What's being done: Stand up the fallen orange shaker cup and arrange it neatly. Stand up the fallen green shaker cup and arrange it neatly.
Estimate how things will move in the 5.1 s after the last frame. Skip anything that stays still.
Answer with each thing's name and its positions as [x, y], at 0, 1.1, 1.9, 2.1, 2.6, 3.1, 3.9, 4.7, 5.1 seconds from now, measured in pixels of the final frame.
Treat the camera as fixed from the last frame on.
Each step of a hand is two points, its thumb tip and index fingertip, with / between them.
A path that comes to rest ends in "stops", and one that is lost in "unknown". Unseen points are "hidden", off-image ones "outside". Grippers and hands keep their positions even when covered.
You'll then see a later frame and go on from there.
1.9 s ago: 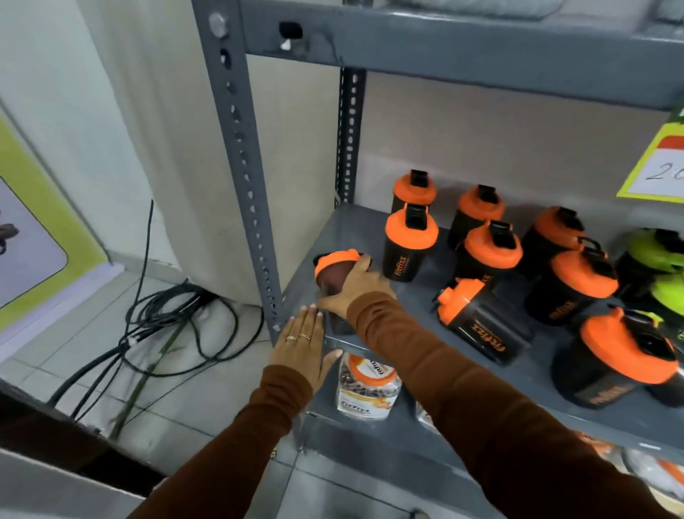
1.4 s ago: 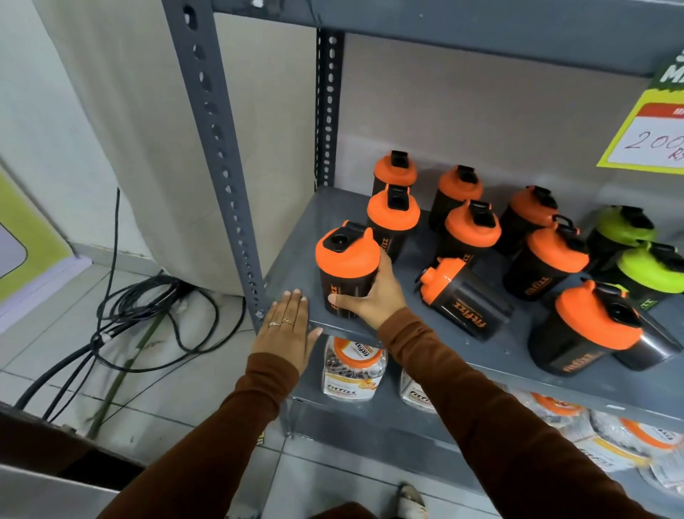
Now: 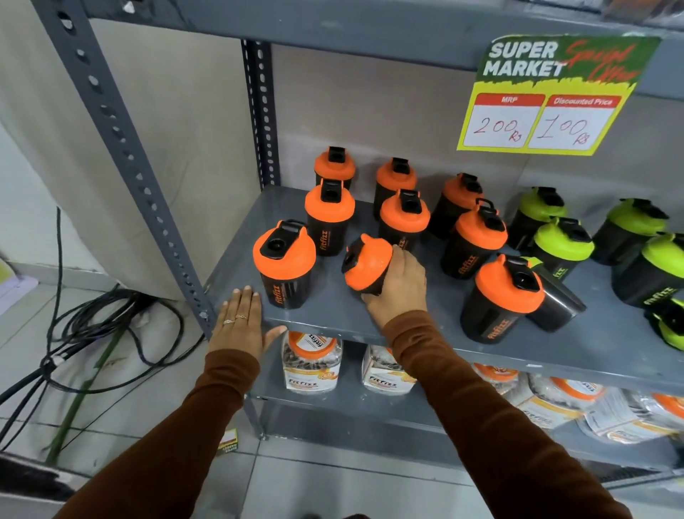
black shaker cup with green lid: [550, 296] [561, 289] [572, 296] [573, 301] [583, 309] stops
black shaker cup with green lid: [670, 323] [670, 323] [670, 323] [670, 323] [670, 323] [665, 323] [677, 317] outside outside
left hand: [286, 315]/[250, 307] [471, 352]/[437, 333] [470, 356]/[429, 342] [458, 361]/[430, 339] [490, 378]/[449, 356] [666, 399]/[636, 363] outside/[617, 365] outside/[629, 370] outside/[639, 348]
right hand: [364, 293]/[394, 245] [573, 307]/[579, 296] [555, 326]/[591, 291] [549, 331]/[588, 304] [557, 344]/[602, 310] outside outside outside outside

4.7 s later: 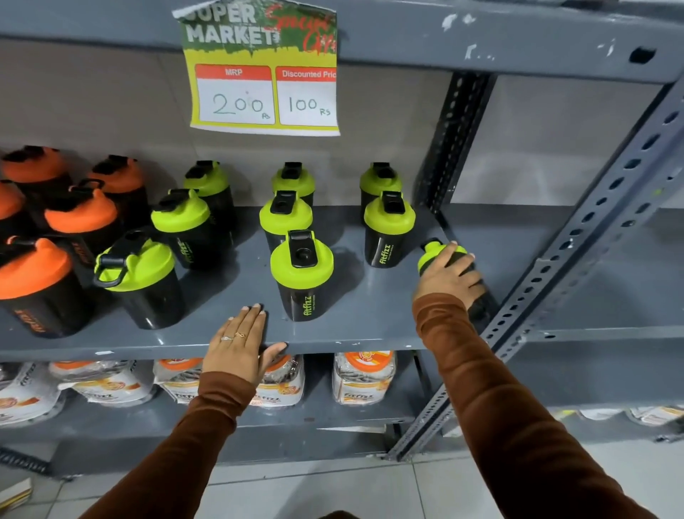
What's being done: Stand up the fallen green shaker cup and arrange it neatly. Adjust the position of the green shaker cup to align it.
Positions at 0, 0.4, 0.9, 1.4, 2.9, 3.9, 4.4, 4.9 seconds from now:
black shaker cup with green lid: [453, 274] [426, 261] [402, 273] [401, 278] stops
left hand: [283, 329]/[256, 335] [285, 337]/[259, 312] [279, 330]/[257, 307] [314, 325]/[268, 284] [309, 326]/[284, 298] stops
right hand: [438, 276]/[458, 250] [397, 274]/[461, 258] [373, 294]/[443, 265] [368, 315]/[437, 272] [372, 325]/[408, 297] stops

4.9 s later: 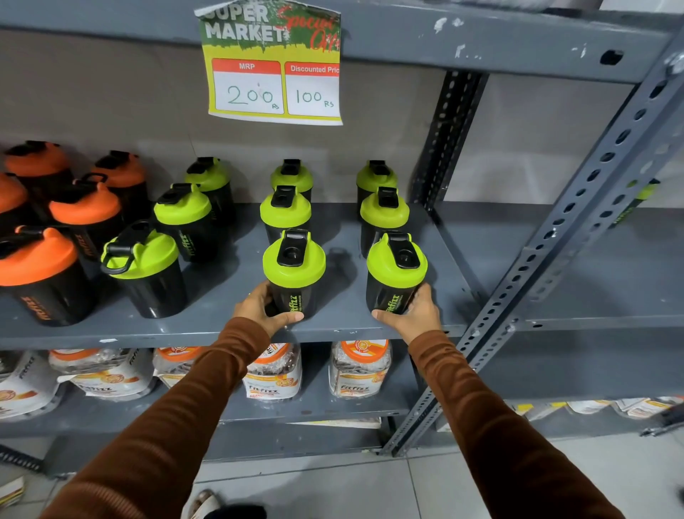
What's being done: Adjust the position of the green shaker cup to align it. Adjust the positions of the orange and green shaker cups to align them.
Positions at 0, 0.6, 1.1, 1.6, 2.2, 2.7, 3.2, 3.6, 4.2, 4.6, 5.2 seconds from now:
black shaker cup with orange lid: [43, 276] [43, 276] [43, 276] [43, 276] [43, 276] [43, 276] [43, 276] [43, 276] [58, 274] [53, 275] [46, 275]
black shaker cup with green lid: [149, 272] [149, 272] [149, 272] [156, 269] [166, 276] stops
left hand: [304, 316]/[284, 288] [304, 332]/[271, 280] [135, 323]/[122, 310] [125, 297]/[131, 279] [124, 273]/[148, 278] [109, 249]/[157, 262] [107, 298]/[129, 288] [60, 302]/[1, 293] [80, 314]/[58, 289] [77, 316]/[55, 291] [71, 318]/[53, 292]
right hand: [371, 314]/[403, 287] [366, 322]/[411, 293] [177, 329]/[182, 303] [159, 303]/[186, 263] [145, 315]/[193, 270] [147, 323]/[197, 276] [135, 320]/[196, 276] [131, 319]/[203, 269] [140, 319]/[205, 276] [147, 323]/[208, 279] [146, 323]/[208, 280]

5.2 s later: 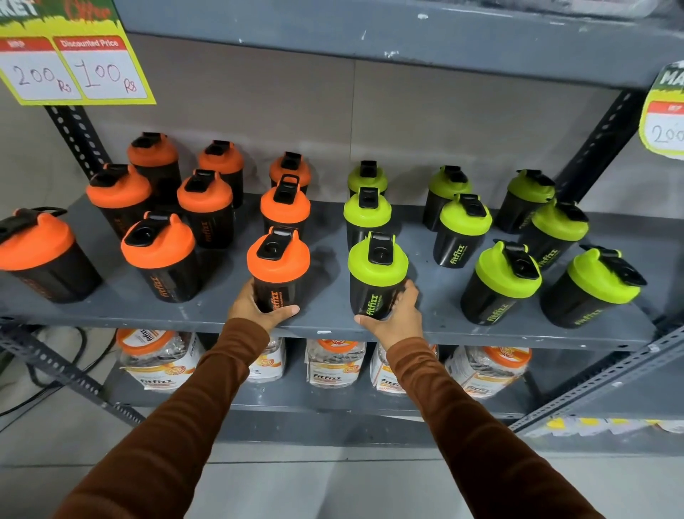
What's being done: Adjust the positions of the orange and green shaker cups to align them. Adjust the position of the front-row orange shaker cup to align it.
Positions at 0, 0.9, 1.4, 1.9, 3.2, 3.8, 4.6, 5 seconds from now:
black shaker cup with orange lid: [47, 258] [47, 258] [47, 258] [47, 258] [80, 257] stops
black shaker cup with orange lid: [164, 258] [164, 258] [164, 258] [164, 258] [183, 260] stops
left hand: [298, 310]/[271, 284] [294, 314]/[269, 287] [297, 317]/[269, 282] [245, 321]/[235, 311] [116, 303]/[85, 266] [104, 304]/[89, 274] [106, 303]/[90, 277] [108, 308]/[90, 278]
right hand: [355, 319]/[400, 281] [356, 320]/[398, 282] [357, 322]/[402, 279] [271, 340]/[280, 337] [163, 299]/[213, 269] [167, 304]/[211, 279] stops

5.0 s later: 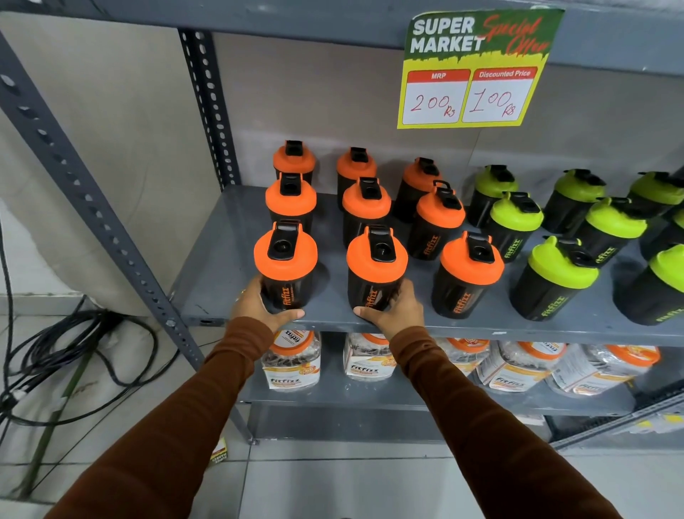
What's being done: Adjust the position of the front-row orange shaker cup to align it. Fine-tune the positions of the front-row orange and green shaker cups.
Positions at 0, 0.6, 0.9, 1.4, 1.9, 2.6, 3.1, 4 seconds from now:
left hand: [307, 312]/[278, 283] [299, 309]/[274, 283] [299, 309]/[274, 282] [295, 317]/[260, 301] [459, 327]/[427, 286] [467, 313]/[431, 285] [465, 319]/[432, 287] [471, 325]/[419, 275]
right hand: [354, 310]/[386, 285] [355, 312]/[385, 285] [355, 310]/[384, 284] [361, 321]/[388, 283] [531, 307]/[543, 315] [520, 306]/[549, 286] [526, 319]/[547, 290] [523, 326]/[545, 294]

